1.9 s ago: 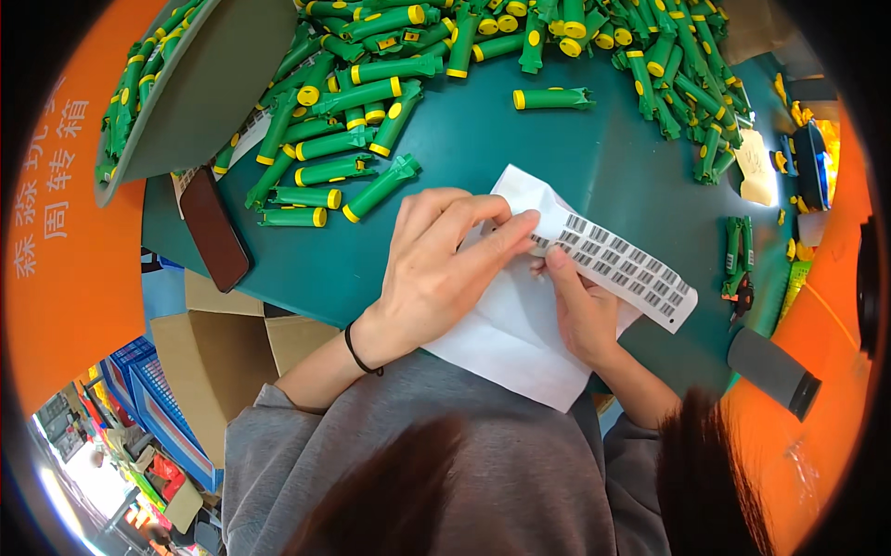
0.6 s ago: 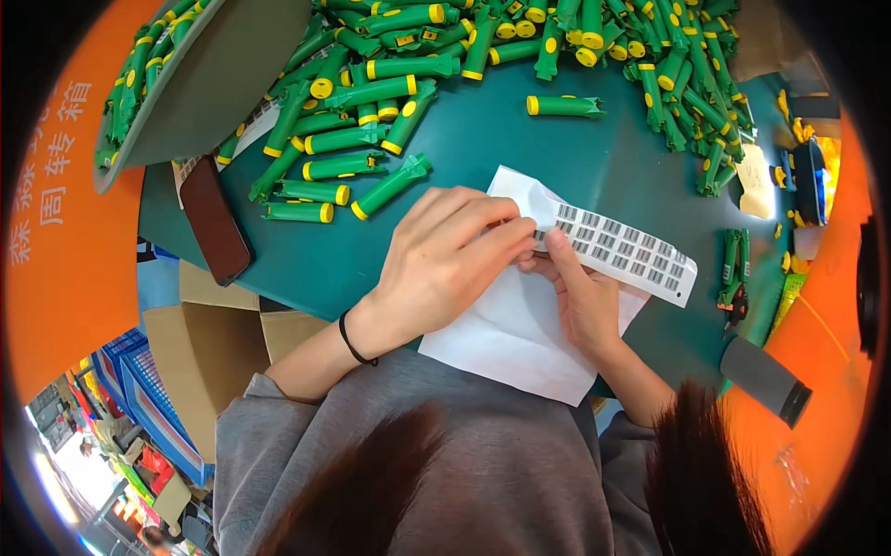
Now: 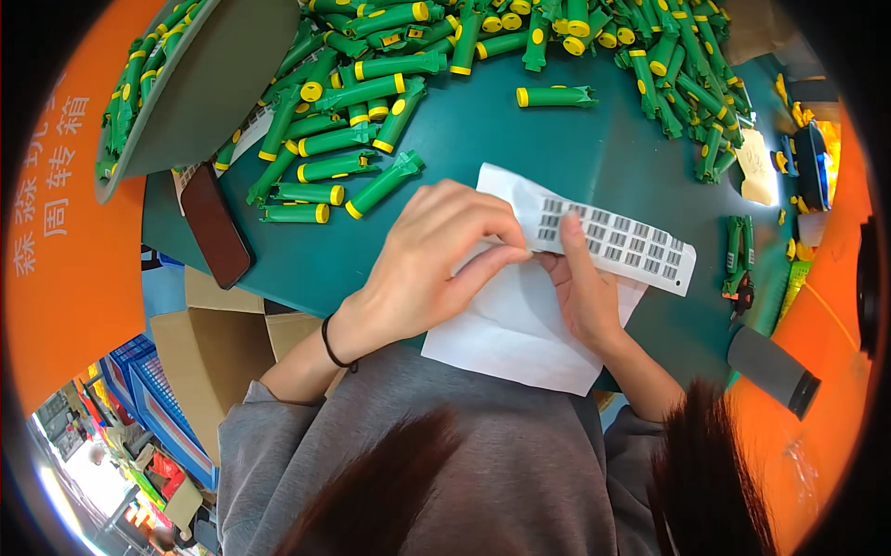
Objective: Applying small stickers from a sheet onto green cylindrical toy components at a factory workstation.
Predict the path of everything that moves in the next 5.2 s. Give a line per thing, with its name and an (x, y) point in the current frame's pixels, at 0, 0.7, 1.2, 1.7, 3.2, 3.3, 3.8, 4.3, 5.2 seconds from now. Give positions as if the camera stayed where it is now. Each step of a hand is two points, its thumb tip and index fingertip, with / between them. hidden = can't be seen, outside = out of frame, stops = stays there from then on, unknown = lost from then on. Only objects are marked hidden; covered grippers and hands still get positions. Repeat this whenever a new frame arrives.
white barcode sticker sheet: (536, 285) (552, 225) (552, 225) (552, 225) (552, 225) (552, 225) (552, 225) (540, 207) (548, 214)
green toy cylinder with yellow cap: (555, 96) (555, 96) (555, 96) (577, 211) (568, 238) (568, 238) (565, 236) (110, 103) hidden
small barcode sticker: hidden hidden (533, 183) (543, 199) (579, 242) (579, 243) (576, 239) hidden hidden
left hand: (503, 244)/(505, 228) (541, 236)/(537, 150) (528, 211)/(521, 177) (522, 200)/(528, 186) (560, 230)/(557, 217) (560, 231)/(556, 218) (581, 235)/(566, 222) (132, 62)/(130, 52) (499, 274)/(501, 247)
right hand: (572, 219)/(544, 207) (510, 374)/(469, 358) (569, 131)/(562, 93) (584, 231)/(588, 196) (568, 262)/(579, 218) (569, 262)/(578, 218) (569, 260)/(584, 202) (527, 286)/(522, 226) (599, 292)/(615, 249)

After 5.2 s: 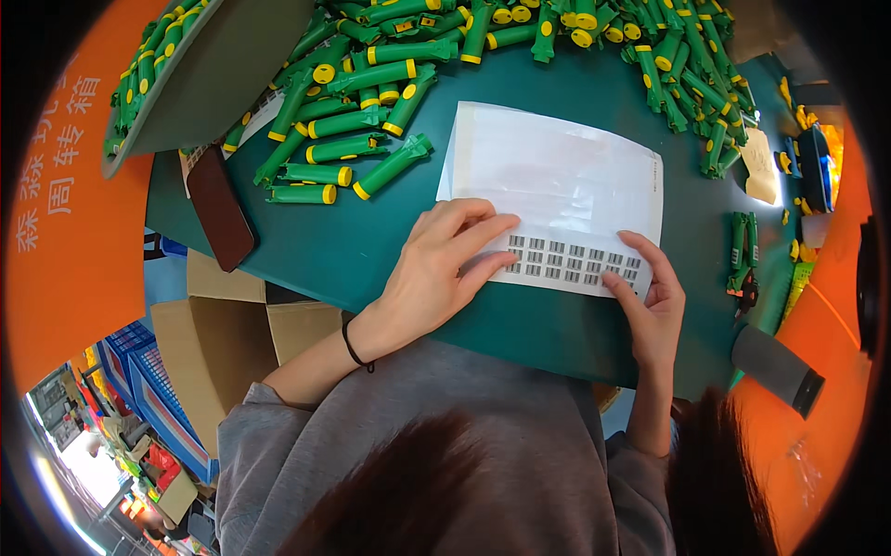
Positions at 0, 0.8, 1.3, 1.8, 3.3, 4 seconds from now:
white barcode sticker sheet: (555, 202) (568, 203) (560, 202) (557, 197) (554, 199) (570, 189)
small barcode sticker: (517, 242) (537, 249) (530, 256) (525, 236) (516, 247) (527, 232)
left hand: (505, 259)/(508, 231) (505, 268)/(472, 163) (504, 274)/(513, 215) (497, 240)/(517, 216) (496, 251)/(503, 237) (509, 232)/(511, 225)
right hand: (606, 281)/(622, 239) (627, 285)/(647, 248) (613, 279)/(631, 245) (605, 271)/(609, 254) (600, 266)/(605, 253) (662, 122)/(677, 108)

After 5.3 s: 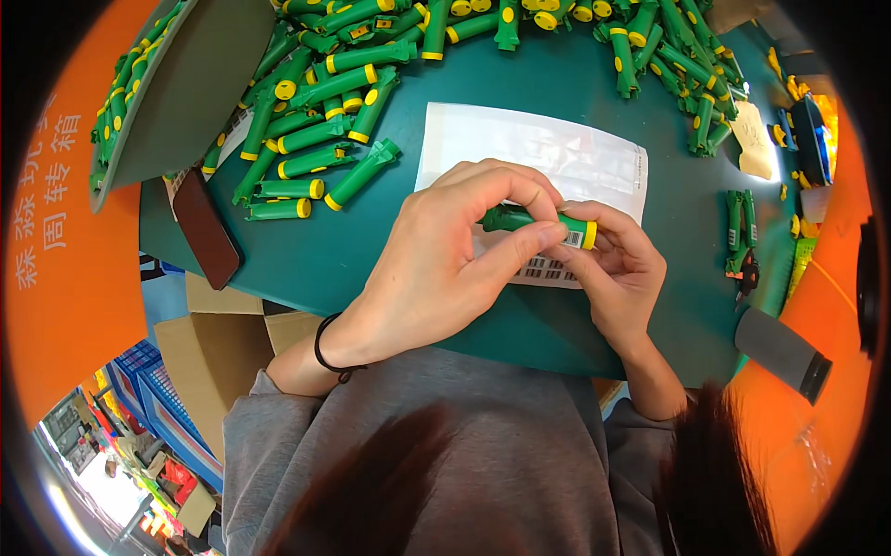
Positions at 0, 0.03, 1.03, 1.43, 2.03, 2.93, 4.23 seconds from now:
white barcode sticker sheet: (536, 174) (536, 174) (536, 174) (536, 174) (524, 189) (511, 168) (508, 275)
green toy cylinder with yellow cap: (540, 225) (539, 226) (537, 234) (520, 237) hidden hidden hidden
left hand: (544, 237)/(544, 222) (543, 238)/(543, 223) (552, 239)/(537, 218) (545, 224)/(542, 224) (434, 237)/(403, 168) (474, 242)/(476, 201) (509, 246)/(509, 214)
right hand: (554, 255)/(568, 203) (553, 256)/(566, 204) (555, 262)/(563, 212) (540, 260)/(547, 214) (509, 278)/(508, 214) (574, 233)/(608, 177) (597, 265)/(602, 265)

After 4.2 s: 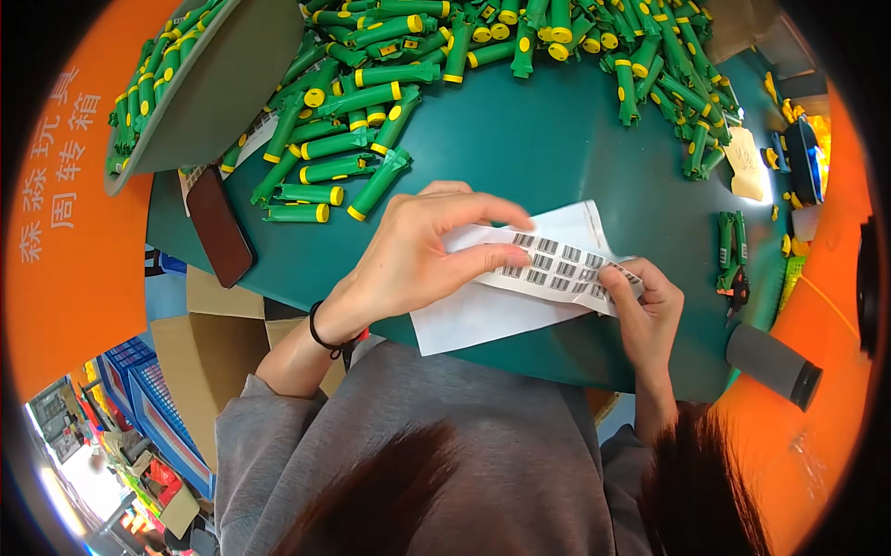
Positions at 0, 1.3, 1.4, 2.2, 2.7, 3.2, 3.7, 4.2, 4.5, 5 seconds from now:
white barcode sticker sheet: (515, 285) (511, 271) (533, 260) (523, 330) (523, 330) (523, 330) (523, 330) (523, 330) (523, 330) (547, 285)
green toy cylinder with yellow cap: (625, 92) (625, 92) (625, 92) (595, 236) (572, 224) (562, 230) (559, 233) (561, 237) (549, 216) hidden
small barcode sticker: (523, 240) (506, 240) (515, 231) (578, 160) (585, 226) (592, 240) (585, 241) (581, 240) (578, 219) hidden
left hand: (517, 257)/(518, 228) (487, 245)/(496, 228) (510, 264)/(516, 246) (568, 254)/(551, 160) (559, 224)/(557, 205) (574, 238)/(568, 224) (564, 237)/(558, 224) (578, 241)/(564, 226) (567, 200)/(558, 217) (321, 87)/(304, 38)
right hand: (596, 278)/(600, 279) (547, 253)/(542, 242) (554, 242)/(552, 230) (599, 262)/(590, 212) (585, 259)/(601, 214) (579, 264)/(593, 214) (577, 263)/(590, 214) (580, 262)/(587, 216) (582, 248)/(596, 190) (625, 326)/(631, 291)

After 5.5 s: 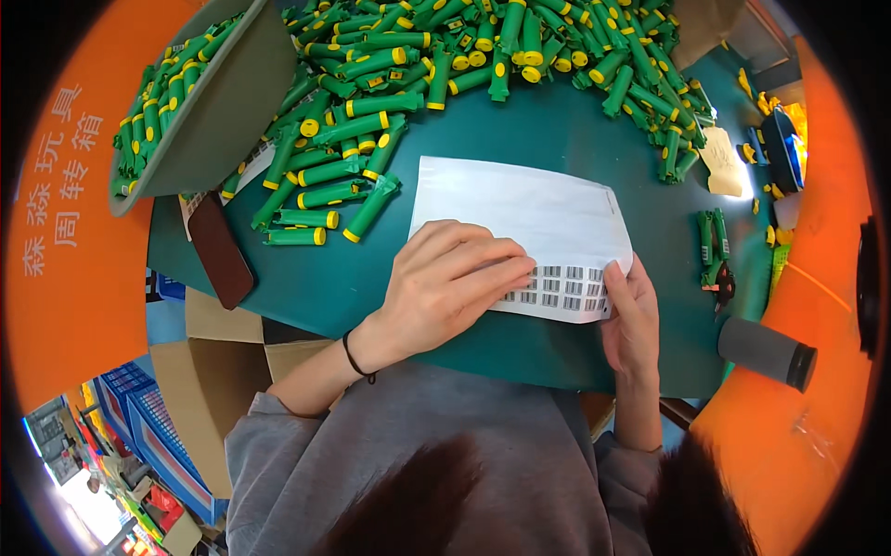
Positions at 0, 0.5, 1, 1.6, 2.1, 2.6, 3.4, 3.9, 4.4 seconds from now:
green toy cylinder with yellow cap: (670, 154) (670, 154) (676, 151) (576, 249) (589, 254) (579, 260) (490, 212) hidden hidden
small barcode sticker: (532, 271) (516, 262) (502, 254) (572, 262) (577, 267) (571, 272) hidden hidden hidden
left hand: (509, 284)/(521, 261) (508, 284)/(515, 270) (494, 258)/(495, 249) (558, 254)/(559, 245) (560, 259)/(560, 253) (557, 263)/(557, 257) (511, 201)/(515, 191) (412, 199)/(409, 158) (511, 286)/(524, 266)
right hand: (611, 263)/(595, 235) (597, 276)/(592, 257) (653, 158)/(661, 151) (562, 286)/(575, 238) (561, 292)/(573, 242) (557, 292)/(568, 244) (563, 275)/(584, 216) (596, 280)/(600, 272) (551, 292)/(550, 266)

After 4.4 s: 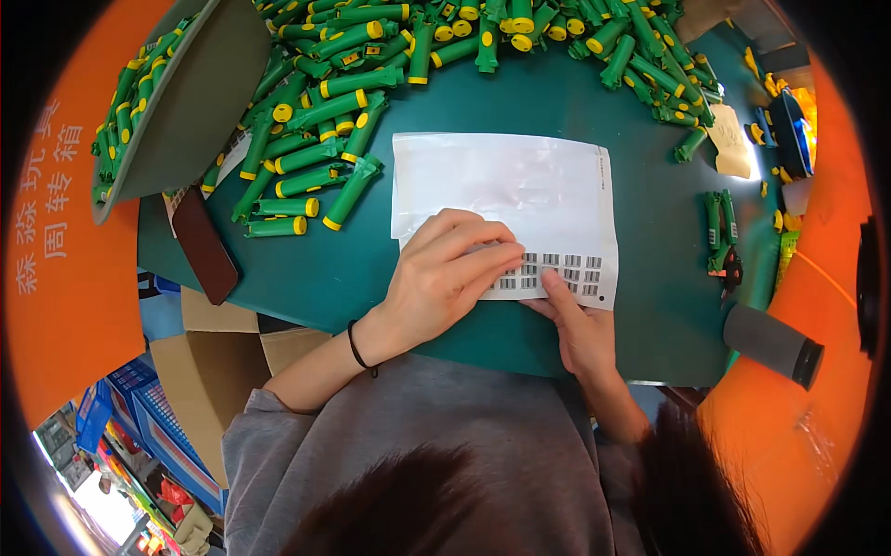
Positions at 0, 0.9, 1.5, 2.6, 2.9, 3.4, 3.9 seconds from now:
white barcode sticker sheet: (504, 215) (513, 211) (512, 175) (512, 175) (512, 175) (512, 175) (505, 217)
green toy cylinder with yellow cap: (691, 143) (691, 143) (690, 147) (559, 248) (559, 251) (555, 248) (115, 67)
small barcode sticker: (529, 259) (516, 252) (507, 248) (581, 254) (581, 255) (570, 249) hidden
left hand: (503, 270)/(517, 249) (509, 266)/(519, 255) (492, 247)/(491, 239) (559, 246)/(559, 233) (561, 246)/(560, 234) (573, 244)/(557, 245) (103, 71)/(109, 64)
right hand: (548, 275)/(547, 247) (547, 273)/(538, 250) (697, 160)/(697, 135) (575, 274)/(584, 229) (576, 276)/(583, 230) (574, 264)/(577, 225) (603, 268)/(623, 261)

